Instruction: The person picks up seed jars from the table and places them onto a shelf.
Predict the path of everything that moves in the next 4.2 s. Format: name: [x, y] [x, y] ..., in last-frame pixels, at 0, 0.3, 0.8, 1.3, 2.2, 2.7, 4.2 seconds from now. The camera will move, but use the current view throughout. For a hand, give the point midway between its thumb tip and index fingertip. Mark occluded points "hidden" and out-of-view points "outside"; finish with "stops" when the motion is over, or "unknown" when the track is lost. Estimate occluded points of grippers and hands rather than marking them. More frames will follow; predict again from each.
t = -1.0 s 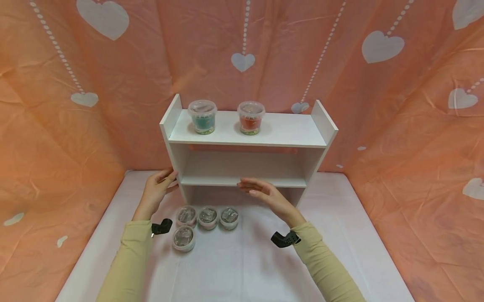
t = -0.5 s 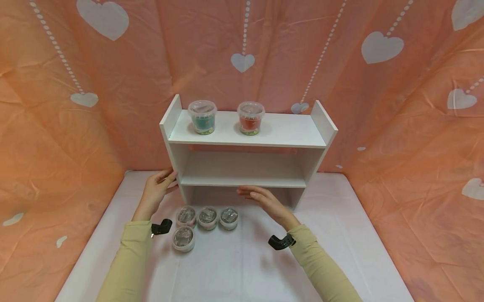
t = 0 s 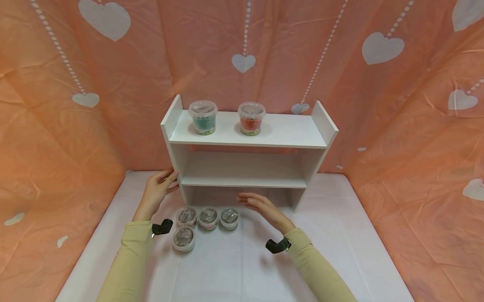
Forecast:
right hand: [240, 198] [239, 200] [238, 202] [235, 205] [229, 215] [228, 217] [235, 216]

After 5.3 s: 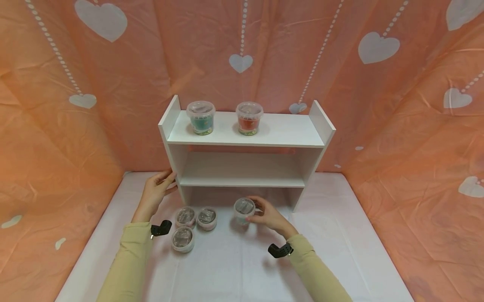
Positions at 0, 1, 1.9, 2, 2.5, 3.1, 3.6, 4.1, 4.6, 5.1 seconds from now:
clear lidded seed jar with teal label: [244, 211] [245, 203] [260, 181] [263, 176] [276, 156] [283, 138] [284, 127] [284, 123] [285, 121] [284, 119]
right hand: [243, 209] [244, 202] [259, 177] [262, 173] [275, 153] [283, 133] [284, 122] [284, 117] [284, 113] [284, 112]

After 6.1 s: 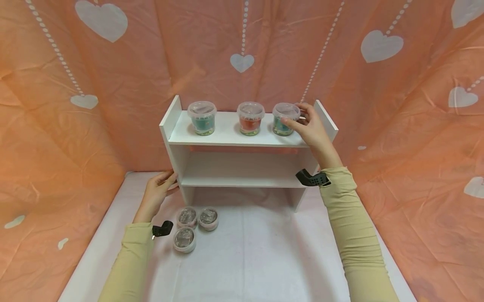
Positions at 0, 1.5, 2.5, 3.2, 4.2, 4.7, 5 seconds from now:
right hand: [286, 111] [296, 129] [273, 145] [250, 163] [229, 190] [226, 200] [225, 203]

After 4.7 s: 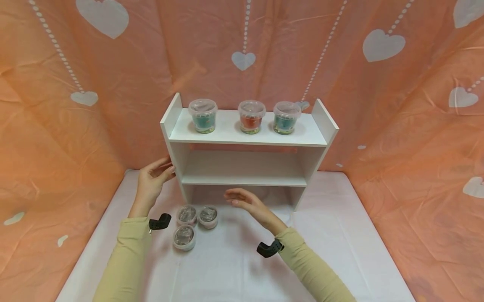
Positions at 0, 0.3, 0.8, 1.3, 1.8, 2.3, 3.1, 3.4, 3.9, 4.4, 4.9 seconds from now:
clear lidded seed jar with red label: [209, 217] [209, 217] [209, 217] [209, 217] [209, 217] [209, 217] [209, 215] [209, 215] [211, 217] [215, 211] [222, 204]
right hand: [226, 198] [225, 202] [224, 203] [223, 204] [219, 203] [215, 207] [208, 216] [207, 216] [208, 215] [214, 211] [220, 205]

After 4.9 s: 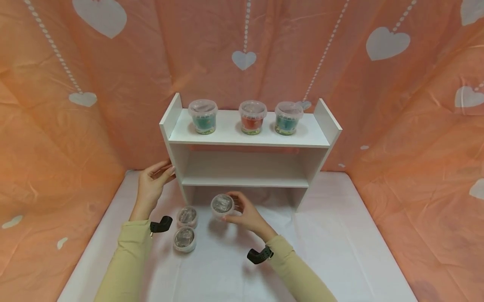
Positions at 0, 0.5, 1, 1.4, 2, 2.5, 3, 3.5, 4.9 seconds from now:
clear lidded seed jar with red label: [222, 206] [223, 199] [219, 190] [219, 183] [220, 176] [218, 169] [214, 168] stops
right hand: [221, 207] [222, 198] [219, 189] [218, 182] [218, 174] [217, 167] [213, 165] [212, 165] [221, 164]

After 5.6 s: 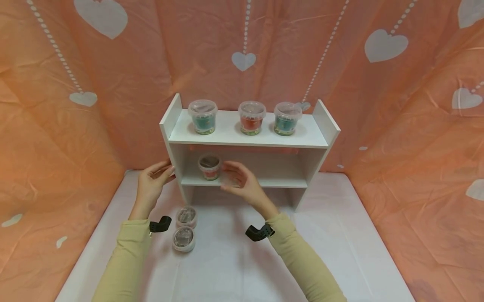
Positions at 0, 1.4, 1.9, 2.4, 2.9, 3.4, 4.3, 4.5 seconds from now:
right hand: [221, 175] [195, 227] [193, 231] [191, 232] [189, 234] [188, 236] [185, 240] [184, 240]

